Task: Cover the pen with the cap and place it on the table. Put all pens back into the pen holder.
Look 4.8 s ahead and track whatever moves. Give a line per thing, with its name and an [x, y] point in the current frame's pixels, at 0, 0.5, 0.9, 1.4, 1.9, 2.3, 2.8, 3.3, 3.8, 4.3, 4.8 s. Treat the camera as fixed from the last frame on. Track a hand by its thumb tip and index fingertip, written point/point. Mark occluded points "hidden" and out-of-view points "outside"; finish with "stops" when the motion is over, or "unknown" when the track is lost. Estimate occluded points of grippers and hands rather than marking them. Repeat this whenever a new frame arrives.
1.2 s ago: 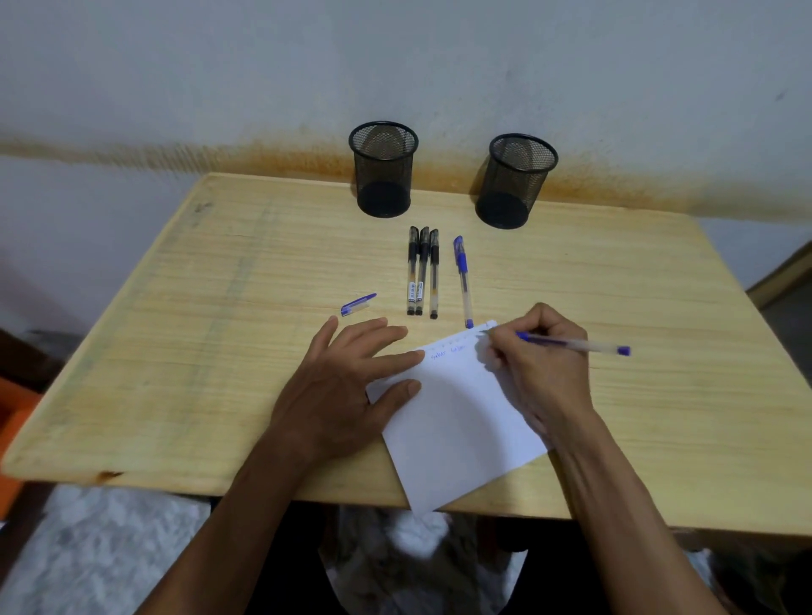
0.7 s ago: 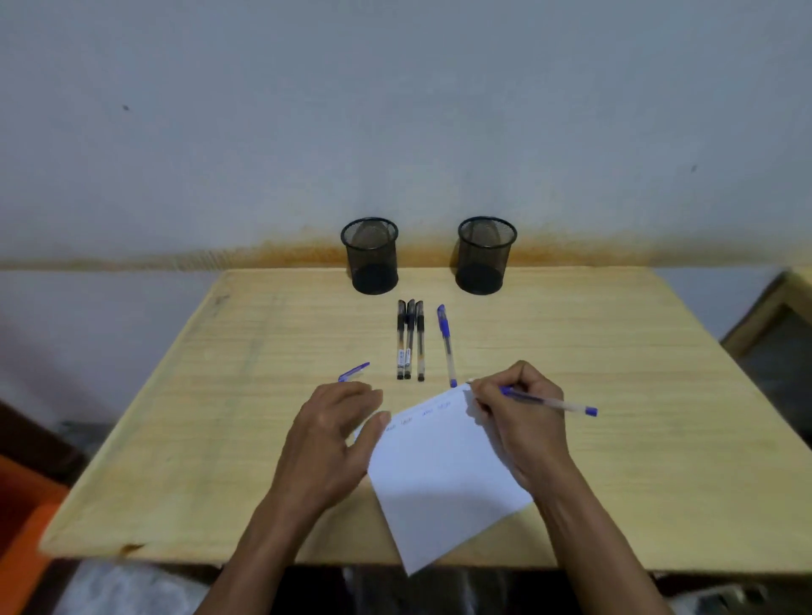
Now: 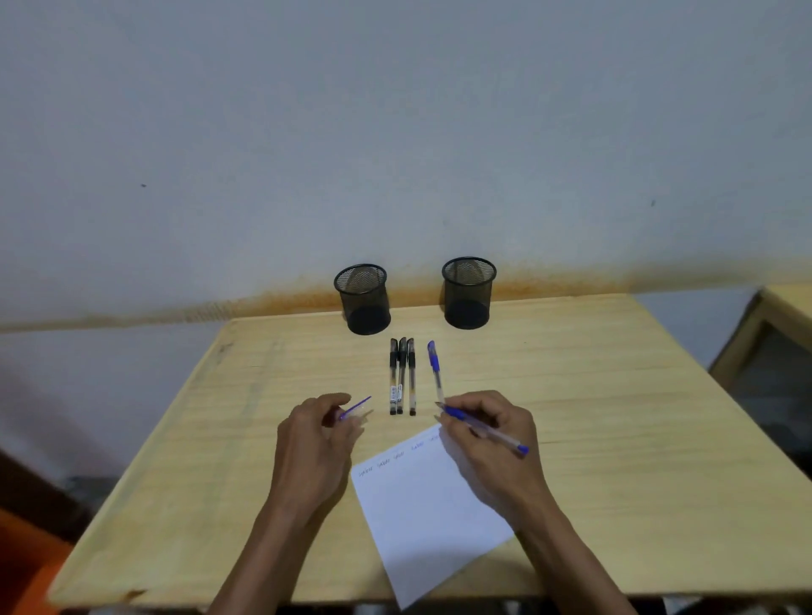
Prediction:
blue pen: [482, 427] [454, 405] [443, 410] [451, 404] [450, 405] [441, 399] [474, 364] [457, 372] [448, 366] [469, 293] [474, 265]
blue pen cap: [354, 407] [361, 419] [373, 428] [378, 423] [378, 422] [375, 414] [452, 337] [446, 347] [435, 345] [454, 265] [479, 243]
blue pen: [436, 374] [436, 374] [436, 374] [436, 374] [436, 374] [436, 374] [436, 374] [436, 374] [435, 357] [460, 287] [470, 264]
bunch of three black pens: [402, 377] [402, 377] [402, 377] [402, 377] [402, 377] [402, 377] [402, 377] [402, 377] [404, 360] [362, 290] [351, 260]
white sheet of paper: [431, 510] [431, 510] [431, 510] [431, 510] [431, 510] [431, 510] [431, 510] [431, 510] [444, 479] [453, 464] hidden
left hand: [355, 418]/[353, 401] [372, 430]/[373, 419] [379, 438]/[384, 424] [384, 433]/[388, 418] [385, 426]/[392, 417] [380, 420]/[386, 411] [389, 405]/[373, 371] [388, 396]/[372, 376] [411, 373]/[393, 358] [374, 270]/[380, 295] [361, 232]/[355, 236]
right hand: [446, 421]/[446, 407] [421, 405]/[417, 402] [405, 418]/[402, 414] [416, 410]/[413, 411] [407, 416]/[411, 403] [421, 409]/[421, 395] [467, 352]/[470, 359] [451, 351]/[460, 373] [445, 377]/[456, 356] [451, 276]/[460, 307] [458, 237]/[463, 240]

